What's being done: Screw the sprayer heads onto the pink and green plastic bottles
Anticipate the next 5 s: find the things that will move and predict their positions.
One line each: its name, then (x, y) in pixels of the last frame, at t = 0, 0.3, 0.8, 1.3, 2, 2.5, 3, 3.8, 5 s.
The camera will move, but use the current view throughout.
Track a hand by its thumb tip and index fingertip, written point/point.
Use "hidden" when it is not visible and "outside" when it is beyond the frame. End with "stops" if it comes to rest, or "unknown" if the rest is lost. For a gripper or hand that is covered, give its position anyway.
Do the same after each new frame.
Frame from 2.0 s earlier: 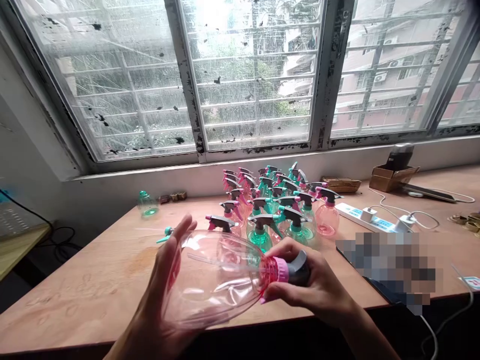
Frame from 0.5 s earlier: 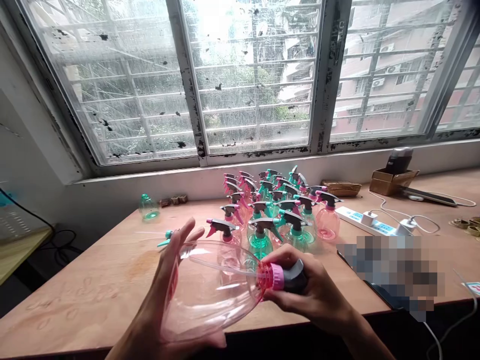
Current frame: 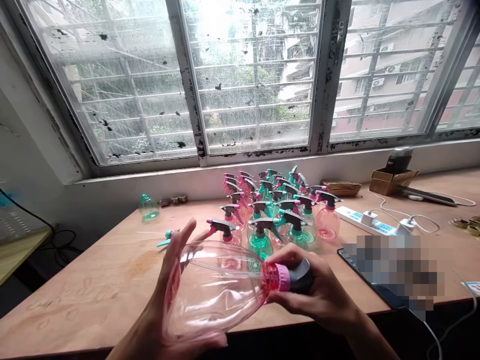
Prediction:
pink spray bottle with black sprayer head: (229, 286) (232, 291) (236, 288) (237, 286) (235, 288) (235, 287) (233, 289) (232, 277) (231, 279)
left hand: (223, 329)/(179, 239) (216, 307)/(174, 258) (208, 300)/(174, 251) (224, 307)/(183, 259) (216, 303)/(179, 246) (219, 299)/(184, 245) (220, 307)/(184, 246) (211, 317)/(189, 235) (204, 319)/(192, 238)
right hand: (266, 304)/(268, 274) (273, 300)/(272, 272) (276, 294)/(275, 271) (279, 296)/(276, 272) (273, 300)/(273, 271) (274, 301)/(274, 272) (272, 300)/(273, 273) (270, 294)/(269, 268) (271, 293)/(267, 270)

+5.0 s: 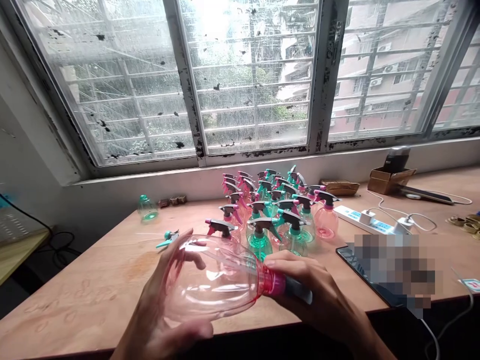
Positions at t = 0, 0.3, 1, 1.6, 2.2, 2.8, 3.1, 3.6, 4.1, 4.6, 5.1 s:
pink spray bottle with black sprayer head: (229, 279) (227, 276) (229, 279) (226, 295) (226, 293) (231, 289) (229, 286) (228, 289) (228, 290) (229, 296) (230, 292)
left hand: (202, 320)/(190, 238) (196, 298)/(197, 254) (206, 301)/(189, 235) (207, 356)/(172, 243) (222, 329)/(178, 238) (212, 314)/(171, 256) (224, 341)/(181, 238) (218, 317)/(177, 238) (214, 307)/(180, 238) (219, 326)/(173, 248) (211, 308)/(173, 248)
right hand: (269, 292)/(265, 269) (274, 288)/(264, 272) (270, 290)/(270, 267) (268, 303)/(274, 275) (268, 307)/(273, 277) (271, 304)/(275, 271) (267, 303)/(272, 274) (269, 302)/(274, 272) (268, 305)/(273, 275) (268, 304)/(273, 274) (270, 302)/(274, 271)

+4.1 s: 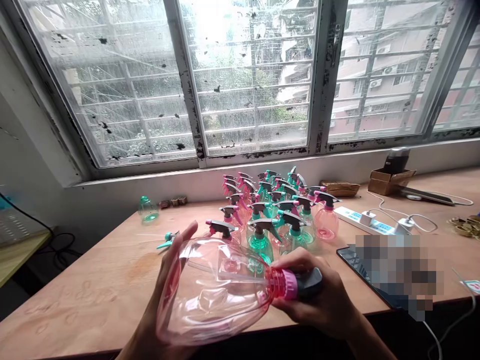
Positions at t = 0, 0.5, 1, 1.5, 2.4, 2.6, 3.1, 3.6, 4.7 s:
left hand: (214, 307)/(181, 239) (220, 326)/(175, 249) (211, 308)/(175, 248) (221, 304)/(184, 262) (222, 327)/(181, 246) (224, 315)/(185, 250) (215, 305)/(184, 270) (207, 296)/(176, 254) (226, 323)/(179, 239)

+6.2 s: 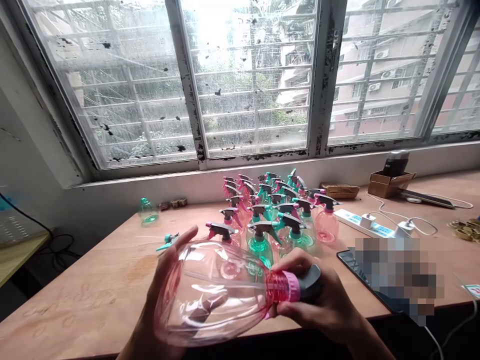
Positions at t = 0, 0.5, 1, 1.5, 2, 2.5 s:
left hand: (210, 297)/(174, 252) (209, 308)/(174, 254) (220, 308)/(177, 245) (215, 323)/(185, 245) (202, 293)/(175, 256) (222, 335)/(176, 252)
right hand: (273, 320)/(273, 279) (278, 315)/(277, 277) (272, 316)/(273, 279) (271, 317)/(273, 279) (278, 313)/(274, 280) (275, 310)/(274, 276)

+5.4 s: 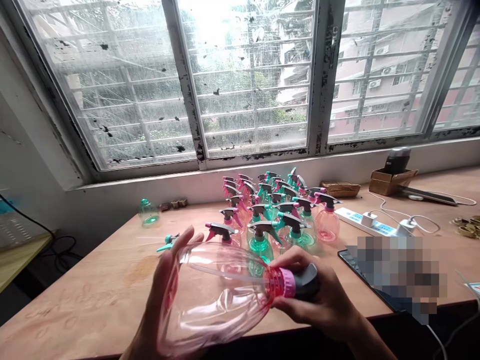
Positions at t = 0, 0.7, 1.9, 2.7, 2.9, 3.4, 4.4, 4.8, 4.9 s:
pink spray bottle with black sprayer head: (227, 295) (231, 290) (235, 292) (227, 289) (232, 289) (233, 284) (227, 289) stops
left hand: (226, 331)/(170, 250) (227, 323)/(179, 242) (213, 314)/(174, 269) (217, 358)/(182, 243) (217, 318)/(177, 250) (223, 309)/(188, 239) (219, 315)/(181, 243) (226, 323)/(175, 242) (227, 325)/(178, 242)

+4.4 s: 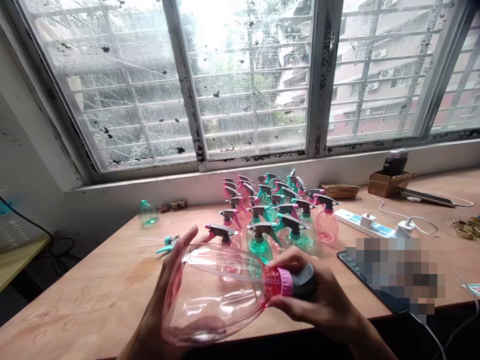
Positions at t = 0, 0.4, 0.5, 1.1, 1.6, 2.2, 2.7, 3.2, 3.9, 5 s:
left hand: (220, 317)/(182, 245) (226, 324)/(176, 244) (227, 327)/(179, 244) (223, 315)/(178, 245) (224, 319)/(177, 251) (219, 322)/(175, 252) (222, 328)/(174, 251) (220, 312)/(175, 255) (221, 321)/(183, 242) (218, 315)/(180, 247)

